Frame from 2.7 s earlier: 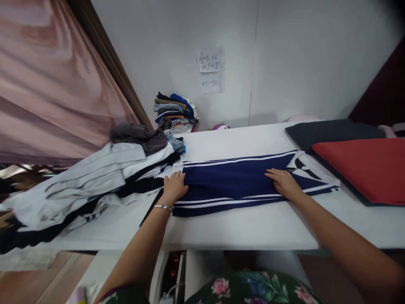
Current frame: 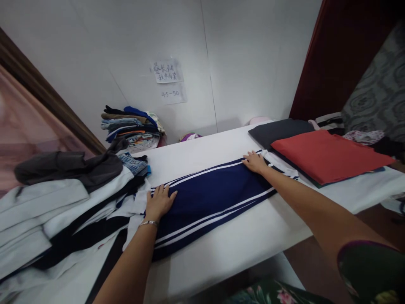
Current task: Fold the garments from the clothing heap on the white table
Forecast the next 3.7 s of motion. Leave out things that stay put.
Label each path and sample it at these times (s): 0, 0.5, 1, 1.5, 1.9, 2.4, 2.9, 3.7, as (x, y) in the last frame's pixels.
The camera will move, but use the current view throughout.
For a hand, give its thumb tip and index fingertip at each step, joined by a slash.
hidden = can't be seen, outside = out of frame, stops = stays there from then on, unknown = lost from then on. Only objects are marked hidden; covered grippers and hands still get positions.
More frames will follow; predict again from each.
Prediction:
left hand: (175, 192)/(169, 186) (175, 193)/(169, 186) (175, 192)/(169, 186) (203, 210)/(200, 201) (209, 215)/(208, 206) (203, 212)/(208, 205) (204, 216)/(208, 207) (200, 218)/(204, 206)
right hand: (242, 161)/(242, 159) (248, 159)/(249, 156) (259, 166)/(255, 163) (288, 185)/(282, 178) (283, 183)/(275, 177) (280, 181)/(272, 178) (259, 177)/(258, 174) (258, 172)/(258, 173)

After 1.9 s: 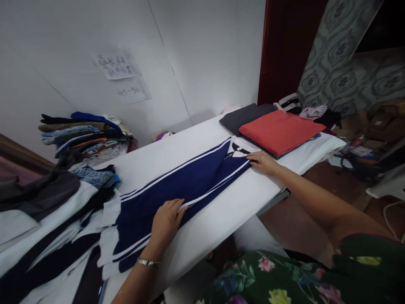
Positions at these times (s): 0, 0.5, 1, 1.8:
left hand: (186, 207)/(185, 200) (180, 207)/(185, 199) (182, 210)/(186, 201) (179, 213)/(182, 201)
right hand: (250, 163)/(244, 159) (247, 162)/(241, 160) (230, 163)/(230, 160) (229, 159)/(230, 159)

